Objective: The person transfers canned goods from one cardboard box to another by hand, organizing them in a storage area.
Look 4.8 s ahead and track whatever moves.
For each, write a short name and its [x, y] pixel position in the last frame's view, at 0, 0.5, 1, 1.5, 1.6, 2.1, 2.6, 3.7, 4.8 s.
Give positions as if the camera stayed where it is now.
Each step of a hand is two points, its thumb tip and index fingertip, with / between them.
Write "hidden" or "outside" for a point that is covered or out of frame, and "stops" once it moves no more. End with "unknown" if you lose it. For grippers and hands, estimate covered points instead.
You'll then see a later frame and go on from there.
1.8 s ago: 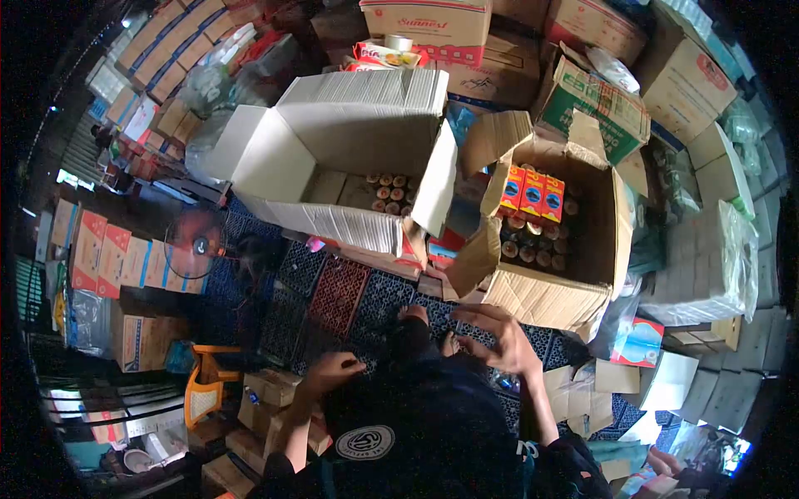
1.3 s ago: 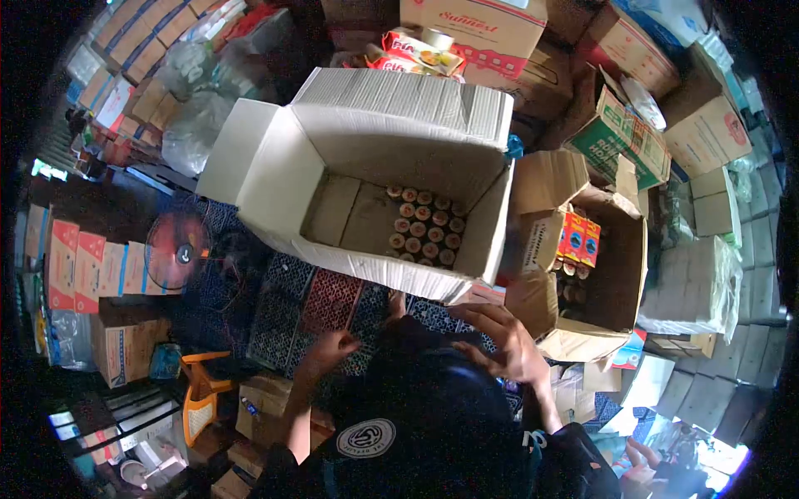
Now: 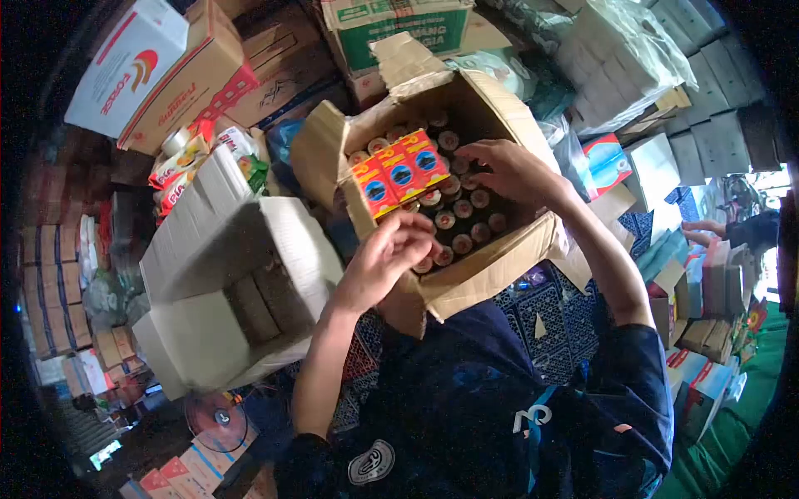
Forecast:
red and yellow three-carton pack: [399, 172] [399, 172] [404, 168] [406, 160] [406, 157] [393, 148] stops
small gold-lidded jar: hidden hidden hidden hidden hidden hidden [448, 181] [476, 167] [248, 291]
left hand: [428, 243]/[429, 225] [473, 205]/[457, 195] [394, 205]/[396, 140] [403, 198]/[402, 134] [402, 194]/[403, 132] [385, 172]/[389, 131] [441, 188]/[433, 187] [463, 164]/[459, 163] [214, 287]/[215, 281]
right hand: [475, 175]/[461, 154] [468, 182]/[468, 176] [446, 178]/[446, 167] [446, 166]/[448, 165] [445, 161]/[449, 163] [439, 151]/[434, 136] [458, 185]/[457, 184] [473, 178]/[463, 173] [277, 291]/[276, 280]

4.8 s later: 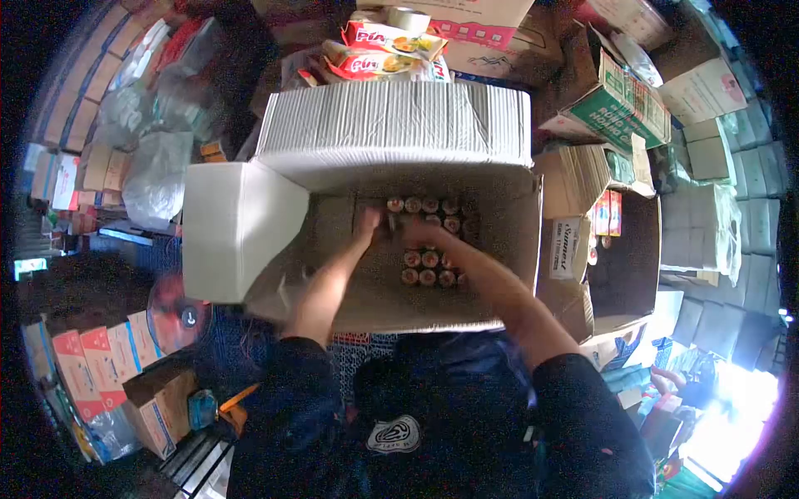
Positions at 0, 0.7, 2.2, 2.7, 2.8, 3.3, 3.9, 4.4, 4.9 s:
small gold-lidded jar: hidden hidden [602, 258] [574, 250] [574, 249] [595, 256] [618, 262] [604, 254] [419, 243]
left hand: [395, 204]/[385, 195] [401, 223]/[390, 215] [603, 263]/[598, 255] [568, 247]/[567, 248] [568, 247]/[567, 249] [594, 262]/[596, 250] [620, 269]/[618, 256] [595, 258]/[593, 238] [407, 239]/[408, 227]
right hand: [399, 239]/[398, 226] [401, 242]/[407, 238] [617, 271]/[610, 264] [591, 267]/[587, 263] [591, 266]/[587, 260] [604, 266]/[599, 261] [623, 273]/[619, 270] [623, 298]/[621, 263] [441, 272]/[425, 250]

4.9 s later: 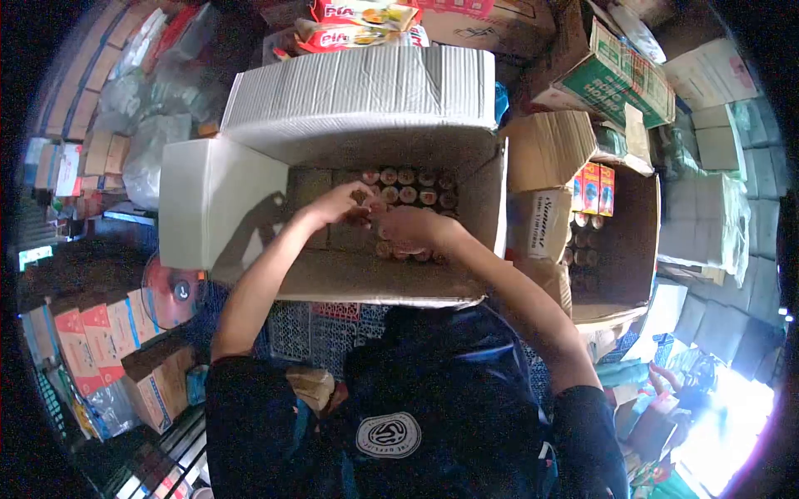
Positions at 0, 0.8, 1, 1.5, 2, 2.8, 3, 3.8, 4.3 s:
left hand: [366, 208]/[371, 197] [364, 212]/[358, 199] [366, 215]/[359, 202] [373, 215]/[365, 201] [370, 193]/[365, 178] [604, 258]/[609, 251] [587, 237]/[587, 224] [564, 233]/[567, 220] [566, 236]/[570, 218]
right hand: [394, 242]/[380, 219] [389, 233]/[393, 229] [389, 232]/[395, 230] [379, 225]/[378, 218] [426, 242]/[417, 212] [605, 248]/[599, 236] [585, 239]/[582, 232] [578, 248]/[572, 245] [570, 241]/[566, 241]

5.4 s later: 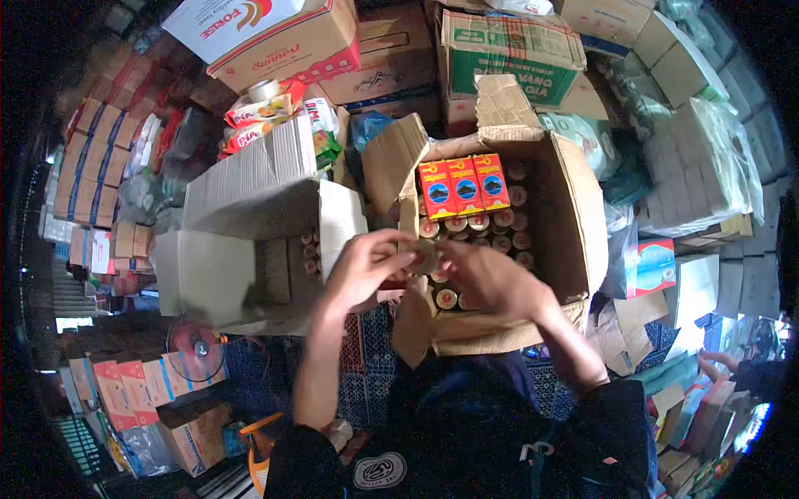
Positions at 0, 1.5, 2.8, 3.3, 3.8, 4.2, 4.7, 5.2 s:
small gold-lidded jar: [422, 257] [313, 282] stops
left hand: [411, 258]/[414, 241] [309, 284]/[310, 282] [272, 265]/[271, 259] [263, 270]/[262, 255] [445, 252]/[447, 241] [440, 247]/[430, 228] [440, 254]/[434, 232] [451, 249]/[447, 237]
right hand: [458, 285]/[444, 255] [328, 297]/[327, 285] [117, 371]/[116, 357] [169, 446]/[181, 418] [444, 300]/[445, 285] [459, 268]/[461, 264] [473, 273]/[469, 265] [472, 257]/[472, 251]

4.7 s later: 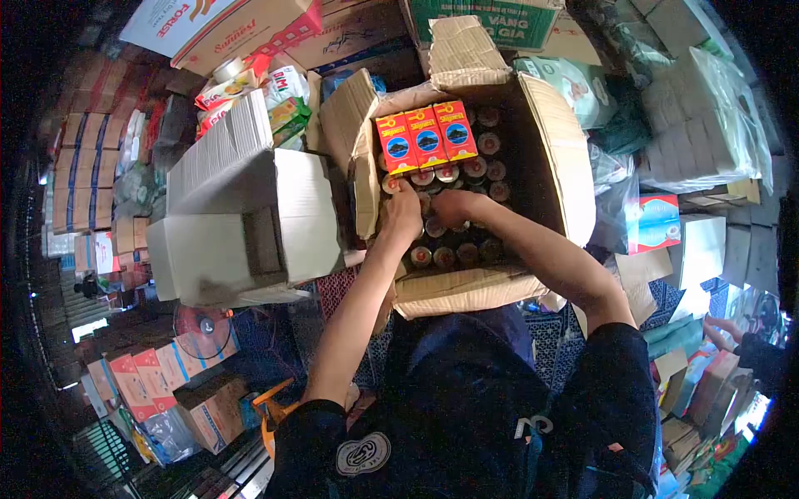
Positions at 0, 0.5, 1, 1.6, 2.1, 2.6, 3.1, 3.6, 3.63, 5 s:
small gold-lidded jar: [423, 202] [427, 201] [398, 189] [226, 242] [271, 264] [292, 262] [297, 262] [302, 262] [300, 262] hidden
left hand: [407, 210]/[400, 188] [417, 204]/[413, 192] [391, 184]/[387, 182] [226, 240]/[227, 236] [270, 261]/[275, 258] [290, 265]/[294, 261] [299, 267]/[300, 261] [296, 267]/[296, 260] [295, 268]/[295, 260] [479, 184]/[469, 167]
right hand: [441, 229]/[438, 220] [440, 212]/[442, 205] [420, 208]/[420, 188] [251, 253]/[240, 234] [292, 271]/[290, 269] [304, 266]/[298, 261] [234, 272]/[233, 259] [96, 335]/[88, 330] [96, 337]/[89, 332] [486, 174]/[483, 173]

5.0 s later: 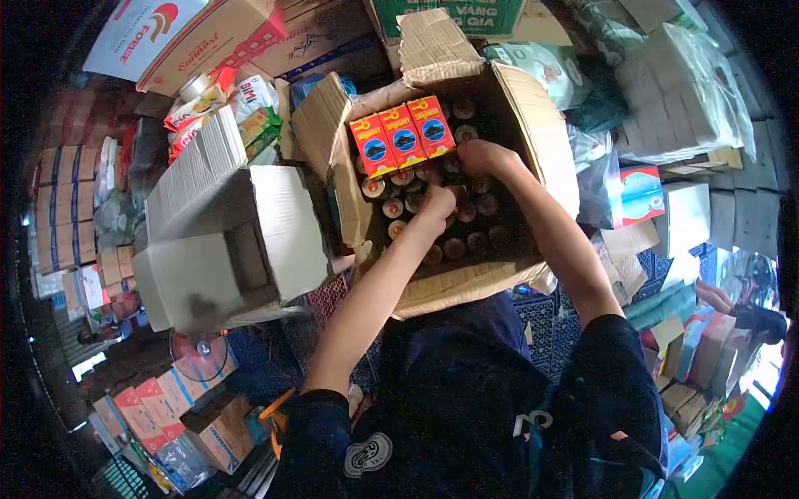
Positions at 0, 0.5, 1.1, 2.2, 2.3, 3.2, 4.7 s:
small gold-lidded jar: [452, 166] [455, 166] [455, 172] [216, 254] [190, 258] [254, 231] [241, 227]
left hand: [460, 179]/[448, 162] [458, 180]/[450, 155] [458, 175]/[455, 160] [230, 239]/[233, 235] [202, 243]/[206, 237] [253, 228]/[249, 220] [249, 220]/[246, 220]
right hand: [466, 167]/[463, 166] [470, 173]/[469, 169] [469, 172]/[465, 168] [254, 254]/[233, 229] [216, 264]/[202, 241] [274, 251]/[270, 237] [251, 270]/[242, 258]

